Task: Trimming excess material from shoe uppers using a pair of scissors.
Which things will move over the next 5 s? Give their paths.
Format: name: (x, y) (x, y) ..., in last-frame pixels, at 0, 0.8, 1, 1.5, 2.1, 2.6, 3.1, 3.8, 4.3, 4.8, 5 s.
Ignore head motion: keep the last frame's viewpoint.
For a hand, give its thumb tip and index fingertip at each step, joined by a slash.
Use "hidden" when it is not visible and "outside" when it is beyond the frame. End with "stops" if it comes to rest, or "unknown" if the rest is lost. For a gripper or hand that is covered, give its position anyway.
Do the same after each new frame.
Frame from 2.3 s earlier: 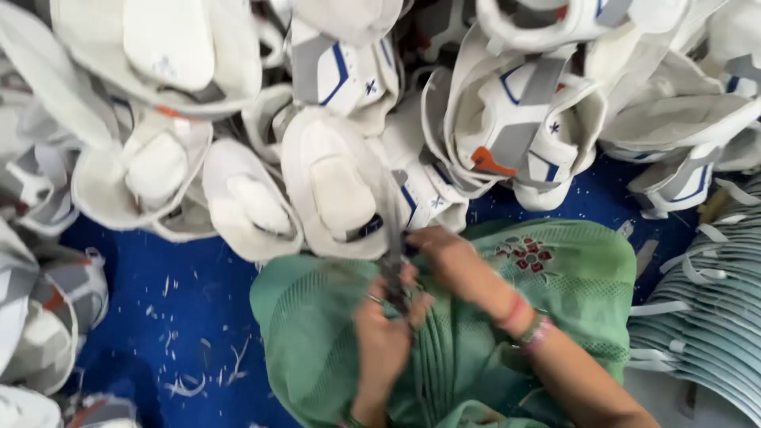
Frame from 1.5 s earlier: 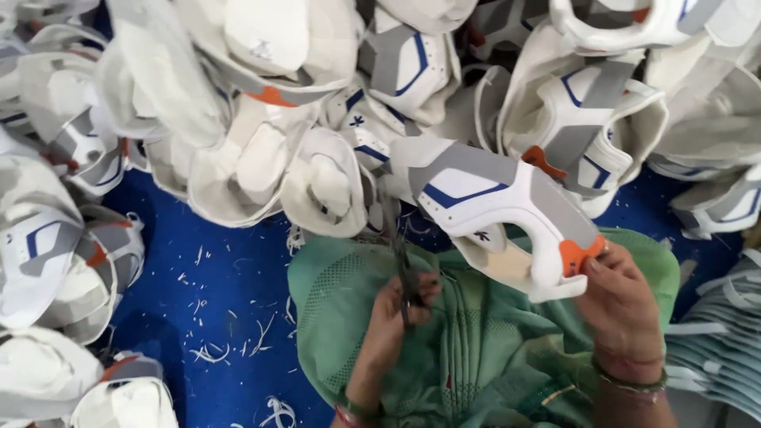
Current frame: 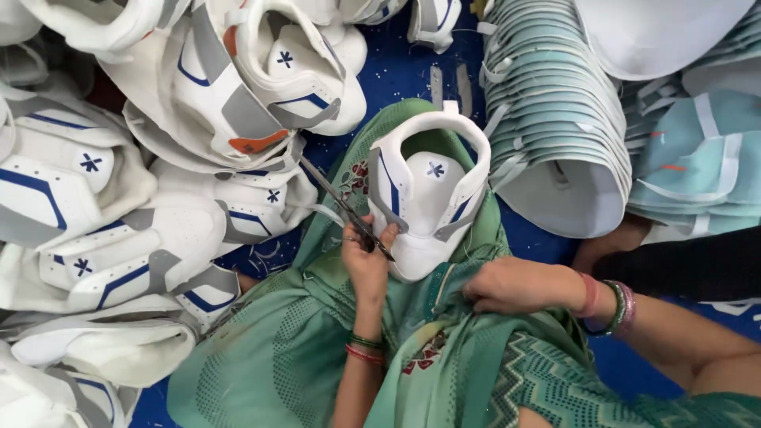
large metal scissors: (348, 214) (346, 209) (349, 205) (318, 186) (332, 224) (355, 224) (361, 216) (317, 219) (330, 241) (333, 188) (329, 183)
white shoe upper with orange heel: (428, 190) (421, 180) (426, 177) (413, 169) (389, 154) (388, 154) (390, 152) (391, 149) (394, 160) (415, 149) (406, 151)
left hand: (392, 228)/(372, 220) (387, 221)/(369, 214) (391, 220)/(374, 212) (377, 199)/(362, 195) (344, 265)/(320, 236) (321, 256)/(316, 236) (325, 251)/(320, 227) (325, 262)/(304, 241) (371, 263)/(347, 250) (367, 205)/(353, 201) (362, 208)/(350, 204)
right hand: (482, 311)/(482, 301) (584, 227)/(586, 223) (524, 280)/(509, 267) (471, 166)/(463, 168) (411, 202)/(390, 183) (405, 175)/(408, 170) (440, 167)/(437, 152) (517, 84)/(556, 57) (392, 171)/(388, 126) (472, 113)/(471, 94) (453, 126)/(450, 109)

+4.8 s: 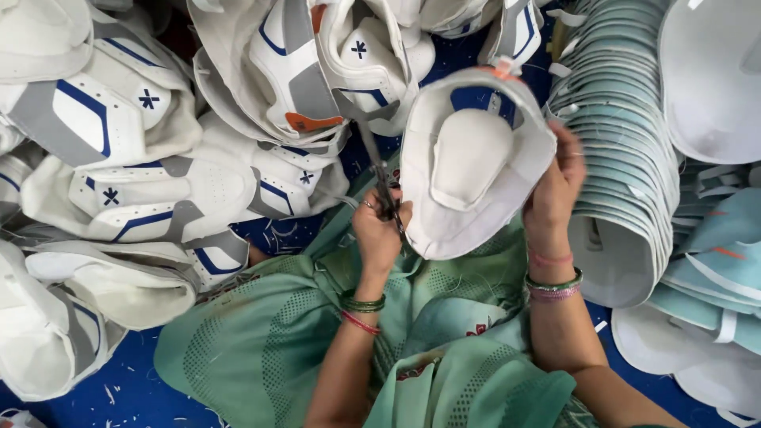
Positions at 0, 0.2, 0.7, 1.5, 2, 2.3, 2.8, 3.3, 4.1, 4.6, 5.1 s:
large metal scissors: (382, 178) (380, 173) (354, 219) (347, 219) (380, 228) (379, 229) (375, 134) (205, 150) (342, 262) (222, 299) (171, 241)
white shoe upper with orange heel: (473, 164) (464, 163) (460, 154) (462, 154) (458, 155) (458, 155) (476, 161) (389, 129) (411, 97) (405, 98) (338, 173)
left hand: (410, 206)/(397, 197) (405, 207)/(393, 199) (347, 254)/(329, 229) (330, 259)/(316, 237) (344, 255)/(341, 234) (342, 254)/(339, 239) (411, 163)/(397, 158) (308, 178)/(281, 174) (301, 310)/(290, 285) (298, 304)/(260, 274) (280, 249)/(263, 234)
right hand: (546, 145)/(550, 126) (534, 154)/(537, 136) (431, 181)/(434, 175) (443, 208)/(441, 205) (443, 175)/(448, 175) (446, 177)/(448, 178) (464, 328)/(461, 320) (443, 169)/(423, 150) (454, 172)/(447, 158) (458, 150)/(451, 137) (447, 222)/(439, 187)

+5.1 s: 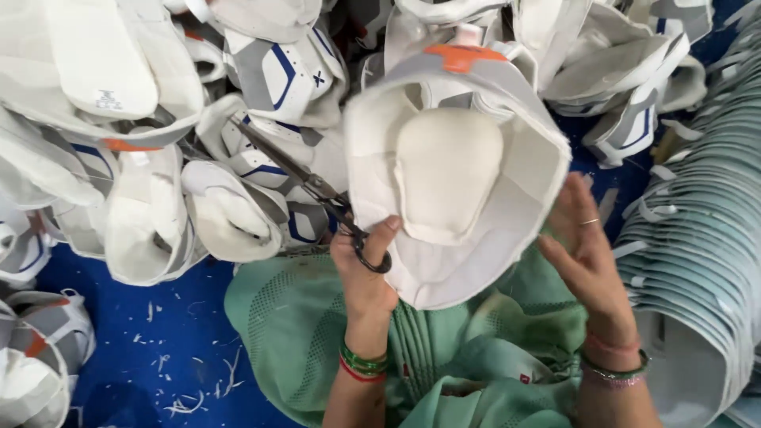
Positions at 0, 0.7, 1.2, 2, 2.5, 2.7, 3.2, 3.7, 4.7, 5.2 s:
large metal scissors: (315, 187) (390, 294) (457, 295) (389, 249) (360, 253) (309, 233) (322, 220) (427, 283) (406, 242) (425, 276)
white shoe upper with orange heel: (454, 176) (506, 168) (527, 164) (537, 175) (452, 199) (431, 200) (428, 235) (537, 171) (485, 191) (497, 179)
left hand: (393, 220)/(381, 205) (449, 342)/(426, 298) (458, 355)/(463, 333) (336, 265)/(340, 253) (412, 269)/(384, 241) (390, 252)/(373, 256) (378, 251)/(371, 241) (417, 342)/(401, 286) (431, 265)/(423, 246) (392, 309)/(386, 278)
right hand: (531, 250)/(532, 217) (510, 207)/(509, 176) (526, 208)/(523, 185) (530, 209)/(564, 169) (517, 212)/(492, 197) (566, 201)/(560, 206) (488, 236)/(478, 223) (518, 213)/(531, 178) (556, 206)/(539, 184) (598, 195)/(574, 174)

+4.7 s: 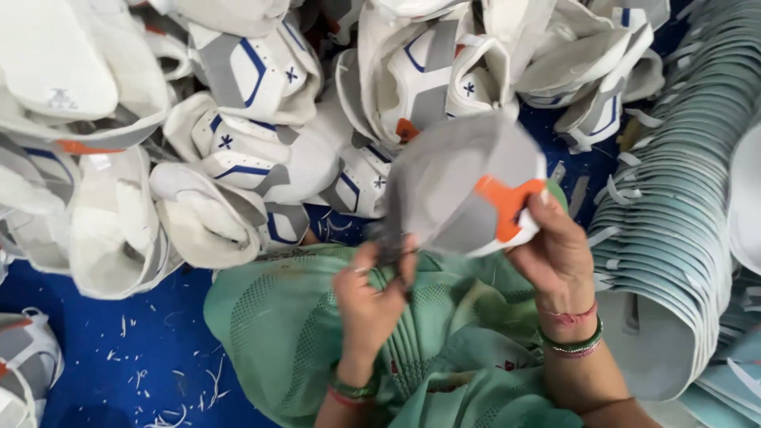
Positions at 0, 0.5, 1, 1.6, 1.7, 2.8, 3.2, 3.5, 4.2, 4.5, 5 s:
large metal scissors: (392, 238) (411, 271) (320, 266) outside (104, 402) (464, 78) (426, 109) (412, 90) (369, 211) (426, 233) (325, 162)
white shoe upper with orange heel: (470, 184) (481, 172) (460, 271) hidden hidden hidden hidden hidden hidden hidden hidden
white shoe upper with orange heel: (422, 74) (422, 74) (422, 74) (422, 74) (422, 74) (542, 113) (460, 215) (499, 189) (489, 235) (459, 278) (576, 163)
left hand: (418, 260)/(410, 241) (378, 306)/(371, 275) (383, 288)/(332, 256) (122, 392)/(108, 402) (187, 346)/(175, 351) (458, 122)/(459, 122) (402, 150)/(403, 148) (384, 139)/(380, 129) (401, 238)/(390, 217) (405, 260)/(403, 228) (391, 229)/(364, 195)
right hand: (540, 197)/(522, 176) (580, 186)/(556, 165) (570, 198)/(542, 208) (456, 128)/(468, 104) (439, 109)/(466, 82) (575, 176)/(562, 166) (453, 290)/(456, 285) (511, 279)/(514, 265) (557, 280)/(533, 247) (488, 315)/(475, 247) (563, 252)/(569, 191)

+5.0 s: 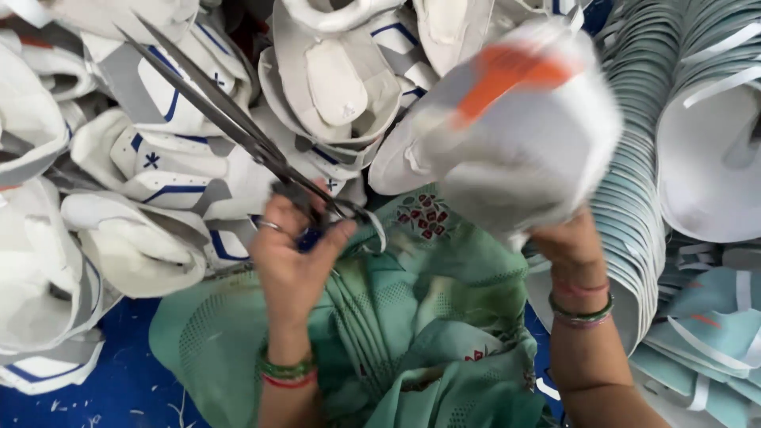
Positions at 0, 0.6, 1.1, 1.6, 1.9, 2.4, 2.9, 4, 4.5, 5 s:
large metal scissors: (271, 160) (476, 242) (363, 254) (412, 272) (393, 249) (404, 252) (407, 257) (414, 239) (393, 222) (353, 237)
white shoe upper with orange heel: (523, 131) (662, 108) (523, 156) (442, 203) (440, 207) (436, 197) (430, 198) (438, 199) (447, 197) (568, 145)
left hand: (350, 224)/(318, 191) (480, 294)/(495, 276) (397, 285)/(392, 264) (416, 319)/(418, 308) (371, 288)/(359, 262) (369, 287)/(363, 258) (374, 285)/(370, 264) (382, 264)/(380, 246) (365, 260)/(356, 240) (391, 256)/(360, 235)
right hand: (529, 227)/(529, 165) (715, 144)/(677, 106) (512, 245)/(541, 203) (499, 216)/(495, 207) (471, 234)/(461, 222) (470, 216)/(473, 212) (477, 223)/(468, 210) (484, 200)/(485, 196) (572, 148)/(594, 130) (521, 199)/(520, 178)

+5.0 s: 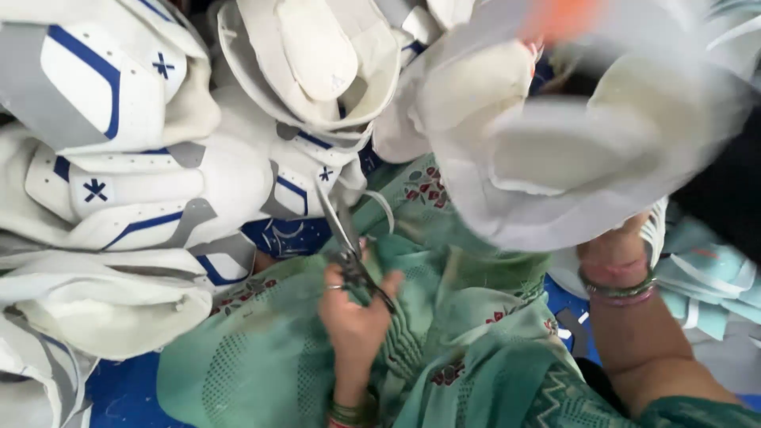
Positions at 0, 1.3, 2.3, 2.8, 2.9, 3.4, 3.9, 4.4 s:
large metal scissors: (351, 259) (389, 214) (357, 168) (293, 215) (288, 222) (313, 239) (285, 242) (349, 267)
white shoe upper with orange heel: (571, 125) (487, 153) (466, 179) (431, 184) (425, 178) (438, 175) (422, 170) (465, 167)
left hand: (397, 273)/(358, 255) (347, 238)/(347, 219) (410, 195)/(394, 196) (378, 232)/(364, 227) (377, 235)/(362, 233) (406, 245)/(392, 249) (379, 239)/(368, 232) (367, 282)/(343, 273)
right hand: (525, 188)/(519, 165) (465, 164)/(464, 164) (621, 201)/(599, 225) (543, 200)/(477, 176) (503, 204)/(480, 168) (463, 203)/(467, 195) (537, 211)/(495, 164) (567, 159)/(478, 193)

